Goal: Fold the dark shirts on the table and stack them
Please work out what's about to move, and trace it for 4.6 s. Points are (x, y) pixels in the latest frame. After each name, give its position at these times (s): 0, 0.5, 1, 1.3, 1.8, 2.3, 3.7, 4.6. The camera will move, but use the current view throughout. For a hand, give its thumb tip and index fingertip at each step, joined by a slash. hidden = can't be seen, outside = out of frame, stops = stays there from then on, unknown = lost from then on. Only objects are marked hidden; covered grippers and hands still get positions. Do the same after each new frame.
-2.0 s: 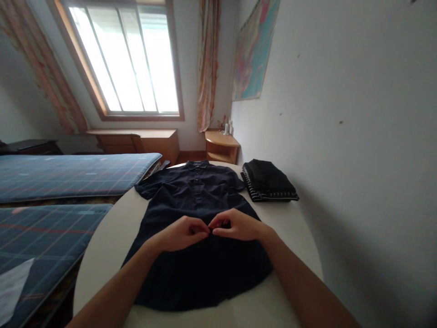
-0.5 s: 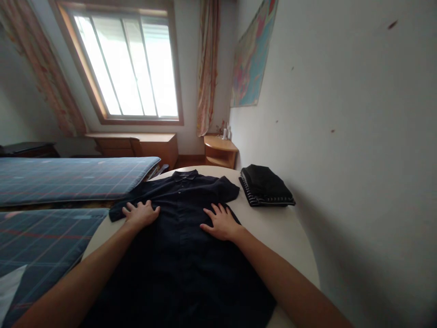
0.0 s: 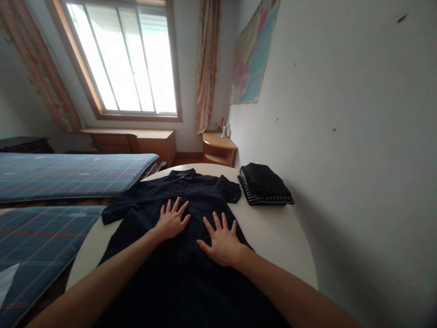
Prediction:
dark navy button-up shirt: (186, 241) (187, 245) (186, 234) (186, 233) (185, 234) (184, 233) (186, 232) (184, 229)
left hand: (190, 216)/(188, 202) (188, 205)/(184, 193) (186, 194)/(178, 190) (184, 195)/(176, 190) (187, 195)/(184, 186) (192, 199)/(188, 190) (197, 203)/(199, 193) (188, 196)/(187, 189)
right hand: (196, 241)/(204, 218) (205, 217)/(210, 201) (217, 190)/(225, 193) (220, 189)/(227, 189) (230, 187)/(229, 187) (222, 180)/(214, 175) (201, 201)/(201, 191) (193, 184)/(198, 179)

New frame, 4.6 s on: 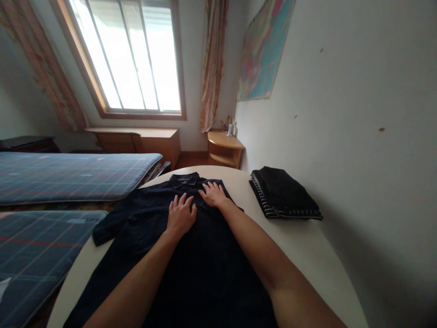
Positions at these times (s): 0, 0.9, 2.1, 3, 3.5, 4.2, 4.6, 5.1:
dark navy button-up shirt: (190, 244) (191, 247) (196, 250) (188, 253) (187, 254) (180, 256) (181, 254) (193, 236)
right hand: (199, 191)/(204, 184) (213, 217)/(218, 203) (244, 212)/(239, 203) (209, 227)/(202, 206) (218, 255)/(219, 240) (205, 322)/(192, 289) (205, 297)/(196, 255) (225, 255)/(224, 249)

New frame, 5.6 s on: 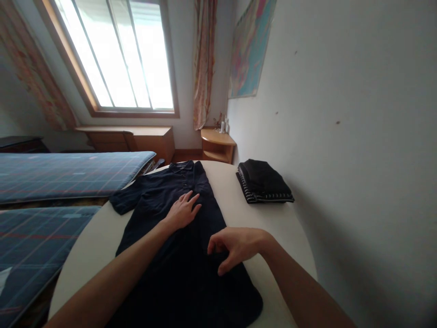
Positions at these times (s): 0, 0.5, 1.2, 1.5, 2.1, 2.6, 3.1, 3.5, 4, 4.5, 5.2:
dark navy button-up shirt: (183, 220) (180, 223) (180, 223) (181, 223) (182, 221) (180, 221) (181, 223) (194, 225) (209, 231) (205, 229) (203, 227)
left hand: (200, 206)/(199, 195) (195, 216)/(199, 205) (194, 212)/(198, 201) (193, 196)/(196, 190) (190, 193)/(191, 191) (187, 192)/(190, 190) (194, 197)/(195, 189) (207, 201)/(209, 193) (223, 205)/(221, 195) (166, 198)/(167, 192) (158, 197)/(155, 192)
right hand: (220, 279)/(209, 257) (209, 282)/(201, 273) (216, 297)/(207, 294) (215, 295)/(206, 292) (215, 299)/(207, 296) (208, 301)/(199, 297) (198, 263)/(195, 230) (210, 231)/(211, 227) (224, 209)/(227, 198) (221, 212)/(225, 199) (161, 255)/(161, 225)

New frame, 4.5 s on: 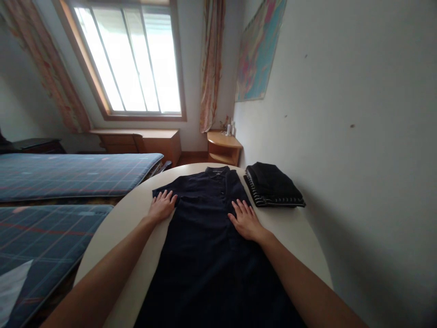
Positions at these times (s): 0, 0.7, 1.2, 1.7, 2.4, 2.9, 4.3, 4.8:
left hand: (175, 198)/(175, 193) (167, 197)/(164, 193) (163, 197)/(159, 191) (164, 194)/(158, 182) (153, 192)/(156, 184) (163, 193)/(162, 185) (170, 205)/(178, 205) (177, 205)/(178, 210)
right hand: (229, 214)/(233, 202) (173, 254)/(172, 225) (166, 292)/(156, 249) (168, 270)/(167, 234) (171, 264)/(167, 234) (169, 237)/(170, 215) (198, 194)/(196, 189) (186, 184)/(183, 179)

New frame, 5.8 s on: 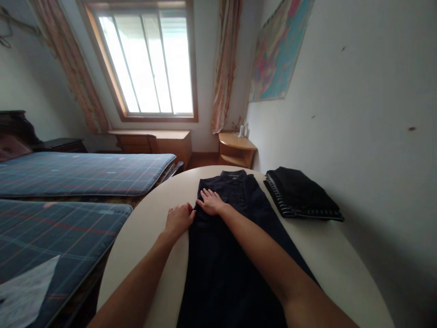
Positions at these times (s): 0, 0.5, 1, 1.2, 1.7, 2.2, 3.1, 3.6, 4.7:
dark navy button-up shirt: (234, 237) (235, 237) (238, 239) (243, 241) (247, 243) (241, 234) (240, 232) (245, 232) (246, 232)
left hand: (195, 211)/(191, 213) (200, 210)/(200, 208) (216, 205)/(214, 205) (231, 204)/(230, 204) (242, 227)/(237, 212) (234, 215)/(230, 202) (205, 266)/(214, 272) (226, 282)/(244, 291) (256, 315)/(265, 318)
right hand: (196, 200)/(200, 192) (197, 199)/(201, 193) (216, 188)/(211, 177) (227, 188)/(222, 179) (243, 204)/(241, 200) (233, 206)/(236, 196) (239, 208)/(232, 202) (242, 203)/(236, 197) (240, 203)/(240, 206)

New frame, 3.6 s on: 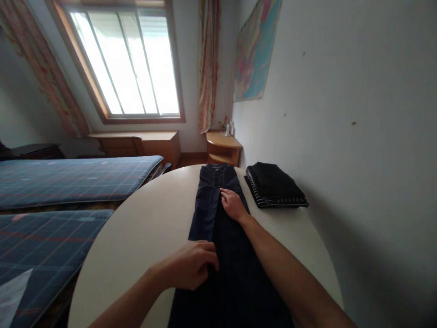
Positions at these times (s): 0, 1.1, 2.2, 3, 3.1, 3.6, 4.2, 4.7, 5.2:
dark navy button-up shirt: (223, 223) (224, 223) (226, 233) (223, 224) (222, 223) (223, 224) (223, 226) (225, 232) (219, 224)
left hand: (200, 270)/(216, 275) (226, 295)/(234, 296) (218, 255)/(216, 227) (219, 259)/(219, 228) (219, 260)/(220, 228) (218, 258)/(219, 229) (215, 253)/(217, 226) (213, 246)/(214, 221) (218, 251)/(220, 226)
right hand: (222, 197)/(217, 192) (220, 198)/(221, 201) (214, 207)/(216, 200) (204, 178)/(200, 176) (204, 178)/(200, 174) (193, 187)/(196, 184) (197, 182)/(197, 180) (209, 213)/(214, 201) (209, 193)/(212, 184)

